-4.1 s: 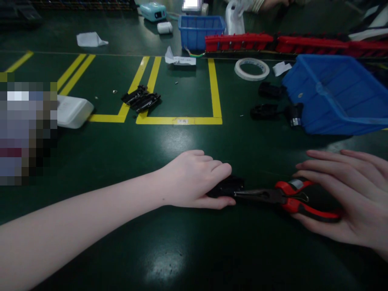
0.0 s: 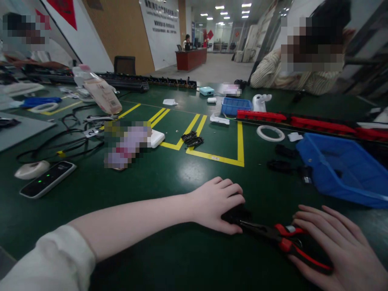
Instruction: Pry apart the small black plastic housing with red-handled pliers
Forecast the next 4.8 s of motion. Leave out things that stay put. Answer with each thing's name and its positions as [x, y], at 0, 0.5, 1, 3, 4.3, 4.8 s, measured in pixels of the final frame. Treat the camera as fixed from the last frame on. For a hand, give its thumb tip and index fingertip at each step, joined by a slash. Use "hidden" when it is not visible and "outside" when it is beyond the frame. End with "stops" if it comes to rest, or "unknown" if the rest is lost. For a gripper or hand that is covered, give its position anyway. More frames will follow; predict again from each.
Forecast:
red-handled needle-nose pliers: [281, 237] [280, 232] [288, 222] [259, 174] [253, 187] [255, 188]
small black plastic housing: [235, 214] [234, 212] [234, 206] [230, 191] [229, 189] [226, 190]
left hand: [242, 234]/[243, 204] [240, 227]/[243, 205] [240, 221]/[248, 199] [241, 209]/[239, 194] [238, 203]/[232, 188] [236, 202]/[231, 188]
right hand: [295, 247]/[290, 223] [288, 245]/[290, 220] [295, 236]/[300, 215] [253, 174]/[252, 162] [251, 185]/[254, 183] [255, 182]/[257, 183]

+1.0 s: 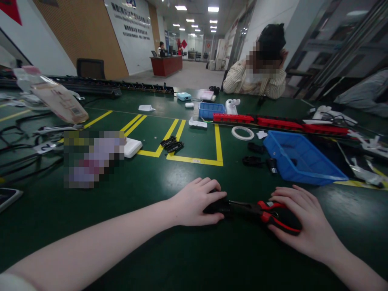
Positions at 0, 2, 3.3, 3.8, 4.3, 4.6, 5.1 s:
red-handled needle-nose pliers: [263, 211] [236, 172] [232, 185] [234, 185] [232, 188] stops
small black plastic housing: [217, 206] [212, 192] stops
left hand: [223, 219]/[228, 196] [223, 207]/[220, 193] [219, 202]/[214, 189] stops
right hand: [270, 222]/[271, 202] [231, 172]/[229, 161] [229, 183]/[233, 180] [232, 179]/[236, 180] [231, 181]/[235, 183] stops

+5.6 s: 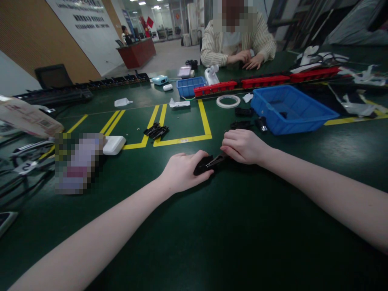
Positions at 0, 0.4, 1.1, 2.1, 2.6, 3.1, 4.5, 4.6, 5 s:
right hand: [221, 148]/[227, 152] [220, 149]/[226, 153] [221, 148]/[224, 150] [220, 150]/[224, 151] [219, 151]/[223, 152] [223, 151]/[221, 142] [226, 142]/[225, 146] stops

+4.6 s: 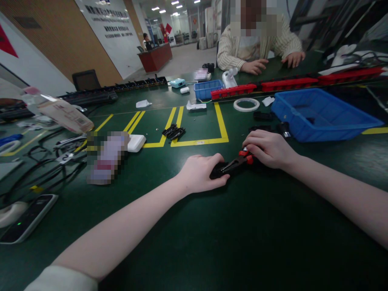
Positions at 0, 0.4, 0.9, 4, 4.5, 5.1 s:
right hand: [245, 146]/[244, 152] [246, 145]/[244, 152] [244, 147]/[244, 152] [238, 151]/[235, 141] stops

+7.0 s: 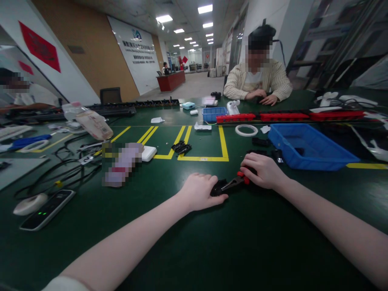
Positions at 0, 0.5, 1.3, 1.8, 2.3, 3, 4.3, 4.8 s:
left hand: [228, 198]/[213, 190] [224, 198]/[224, 174] [226, 205]/[228, 180] [225, 206]/[227, 180] [225, 203]/[230, 178] [223, 197]/[225, 181] [223, 194]/[225, 179] [222, 193]/[225, 177]
right hand: [238, 170]/[242, 170] [241, 170]/[243, 172] [244, 167]/[242, 171] [242, 169]/[244, 173] [240, 170]/[244, 173] [244, 165]/[244, 169] stops

